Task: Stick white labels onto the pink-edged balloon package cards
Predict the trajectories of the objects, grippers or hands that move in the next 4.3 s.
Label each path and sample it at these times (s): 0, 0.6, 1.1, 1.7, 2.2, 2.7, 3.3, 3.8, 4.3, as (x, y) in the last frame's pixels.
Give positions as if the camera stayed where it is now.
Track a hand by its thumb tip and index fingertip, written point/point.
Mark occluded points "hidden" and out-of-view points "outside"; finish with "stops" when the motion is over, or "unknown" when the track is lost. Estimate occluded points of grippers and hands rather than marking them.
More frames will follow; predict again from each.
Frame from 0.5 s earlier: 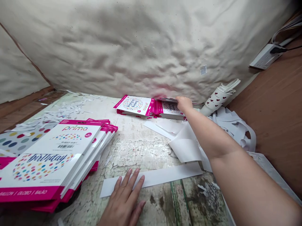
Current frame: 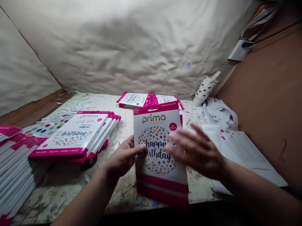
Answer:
stack of pink-edged balloon packages: (159, 154) (169, 176) (176, 165) (154, 160) (150, 161) (167, 153) stops
narrow white paper band: (150, 150) (150, 150) (150, 150) (132, 160) (128, 161) (137, 155) stops
wide white label backing strip: (215, 138) (215, 138) (215, 138) (215, 138) (215, 138) (215, 138) (245, 146) (241, 144) (228, 131)
white sticker label: hidden hidden hidden hidden hidden hidden (225, 130) (224, 130) (233, 139)
left hand: (144, 148)/(148, 137) (162, 195)/(144, 152) (154, 171)/(157, 159) (126, 164)/(123, 158) (125, 159)/(122, 165) unknown
right hand: (184, 156)/(171, 153) (171, 183)/(181, 154) (184, 172)/(186, 168) (157, 151)/(158, 145) (153, 151)/(154, 145) (242, 158)/(240, 162) (237, 134)/(241, 124) (232, 138)/(229, 134) (236, 164)/(245, 141)

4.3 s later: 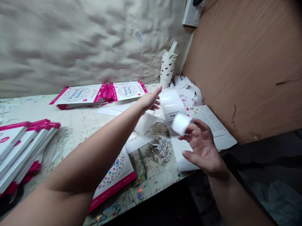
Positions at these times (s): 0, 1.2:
narrow white paper band: (137, 144) (53, 189)
wide white label backing strip: (174, 116) (176, 138)
white sticker label: (181, 124) (133, 128)
left hand: (164, 89)/(162, 97) (55, 182)/(54, 187)
right hand: (184, 152)/(191, 123) (132, 140)/(128, 118)

